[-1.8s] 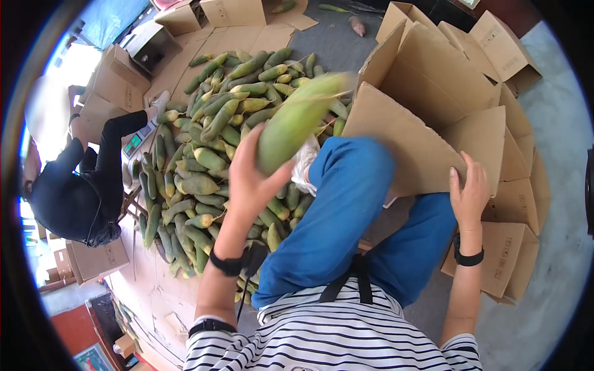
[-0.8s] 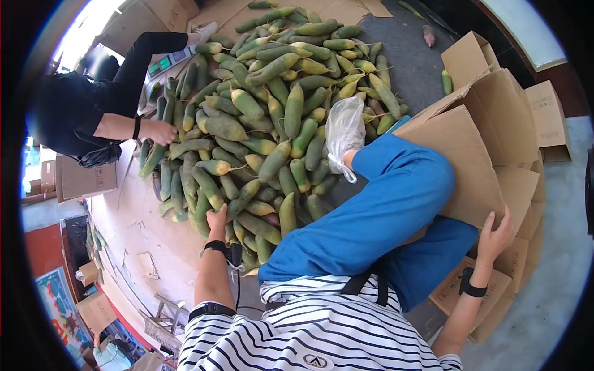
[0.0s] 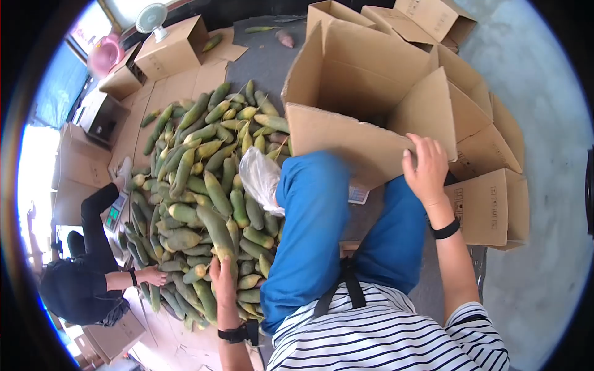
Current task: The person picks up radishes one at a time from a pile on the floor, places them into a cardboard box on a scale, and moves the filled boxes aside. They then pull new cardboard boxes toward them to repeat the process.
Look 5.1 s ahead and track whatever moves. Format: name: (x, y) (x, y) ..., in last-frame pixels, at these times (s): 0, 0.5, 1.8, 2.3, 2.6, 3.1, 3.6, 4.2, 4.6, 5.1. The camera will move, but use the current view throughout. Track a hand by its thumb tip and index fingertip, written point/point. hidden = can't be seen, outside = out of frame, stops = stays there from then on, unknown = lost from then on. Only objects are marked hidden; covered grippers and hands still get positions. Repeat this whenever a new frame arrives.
long green radish with yellow tip: (216, 231) (365, 95) hidden hidden hidden hidden hidden hidden hidden hidden
grey-green radish with yellow tip: (233, 235) hidden (234, 235) (239, 141) (356, 107) hidden hidden hidden hidden hidden
large green radish: (217, 193) (217, 193) (217, 193) (217, 193) (217, 193) (217, 193) (216, 192) (230, 203) (280, 98) hidden
left hand: (225, 258)/(227, 254) (292, 140)/(278, 116) (240, 243)/(240, 251) (235, 179)/(224, 162) (321, 123)/(309, 94) (233, 217)/(227, 222) (231, 205)/(223, 215) (231, 217)/(236, 218) (277, 152)/(255, 117) (260, 202)/(254, 197)

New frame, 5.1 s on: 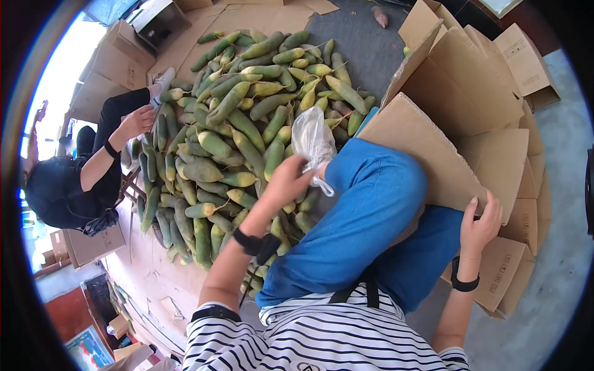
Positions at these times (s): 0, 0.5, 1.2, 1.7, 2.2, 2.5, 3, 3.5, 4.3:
bright green radish with pale tip and thin root: (274, 160) (274, 160) (264, 176) (256, 189) (380, 177) (455, 239) (516, 240) hidden hidden
left hand: (314, 172)/(308, 163) (265, 217)/(258, 208) (274, 168)/(272, 154) (247, 198)/(239, 195) (357, 225)/(332, 156) (412, 272)/(428, 235) (425, 263)/(427, 209) (273, 223)/(269, 219) (279, 195)/(271, 175)
right hand: (478, 199)/(486, 189) (477, 199)/(485, 189) (478, 200)/(485, 191) (478, 199)/(485, 190) (490, 215)/(509, 200) (477, 264)/(478, 216) (506, 266)/(533, 230) (490, 173)/(488, 164) (474, 189)/(481, 187)

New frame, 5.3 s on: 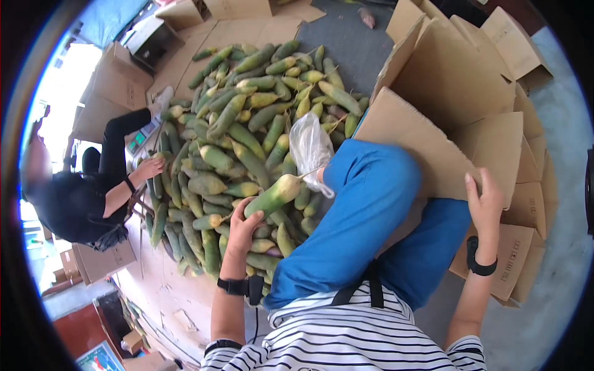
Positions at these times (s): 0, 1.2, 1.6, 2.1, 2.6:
curved dull green radish: (224, 229) (224, 229) (225, 230) (269, 200) (410, 101)
left hand: (260, 212)/(256, 198) (242, 242)/(233, 243) (236, 228)/(229, 235) (262, 214)/(263, 209) (383, 123)/(371, 90)

